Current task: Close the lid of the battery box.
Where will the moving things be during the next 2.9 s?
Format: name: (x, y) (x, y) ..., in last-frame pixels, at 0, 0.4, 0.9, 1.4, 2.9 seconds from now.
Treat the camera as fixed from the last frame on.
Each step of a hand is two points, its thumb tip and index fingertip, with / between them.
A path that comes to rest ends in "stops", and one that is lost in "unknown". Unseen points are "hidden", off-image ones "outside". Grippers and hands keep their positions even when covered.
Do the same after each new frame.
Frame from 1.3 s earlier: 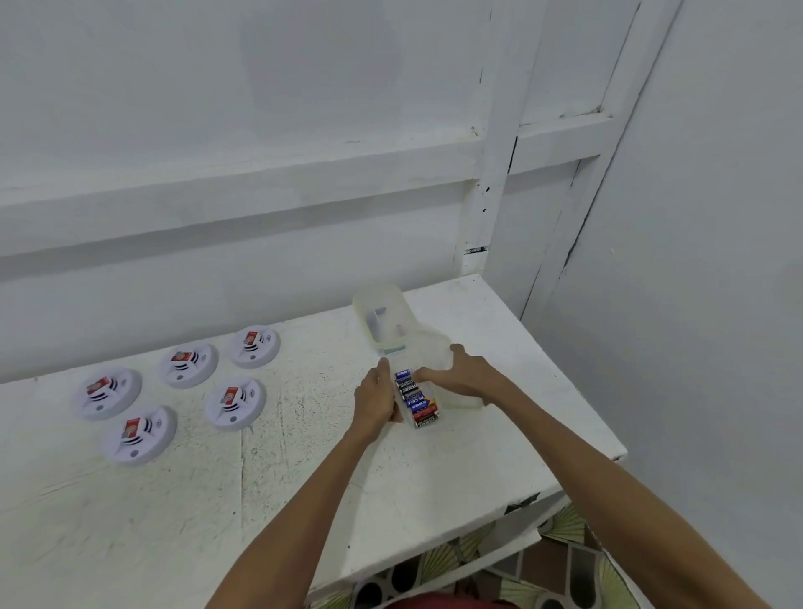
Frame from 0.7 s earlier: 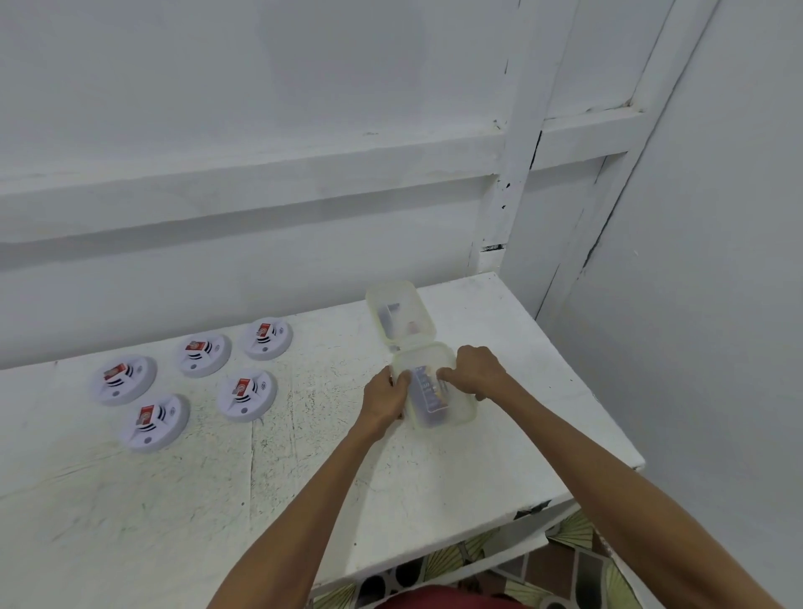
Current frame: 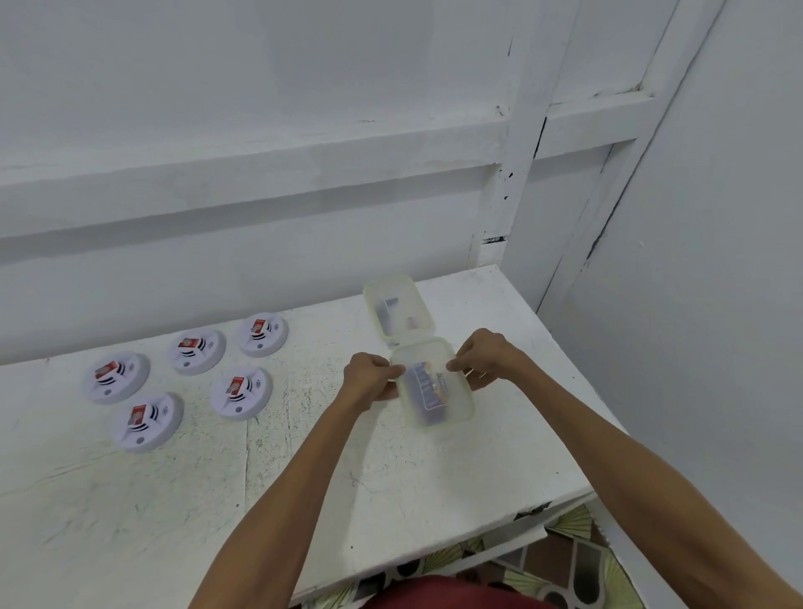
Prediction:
left hand: (402, 370)/(395, 375) (402, 368)/(398, 370) (405, 369)/(401, 376) (406, 375)/(395, 383) (418, 372)/(416, 362)
right hand: (448, 370)/(460, 369) (451, 366)/(458, 374) (453, 368)/(459, 374) (455, 374)/(463, 376) (455, 451)/(453, 357)

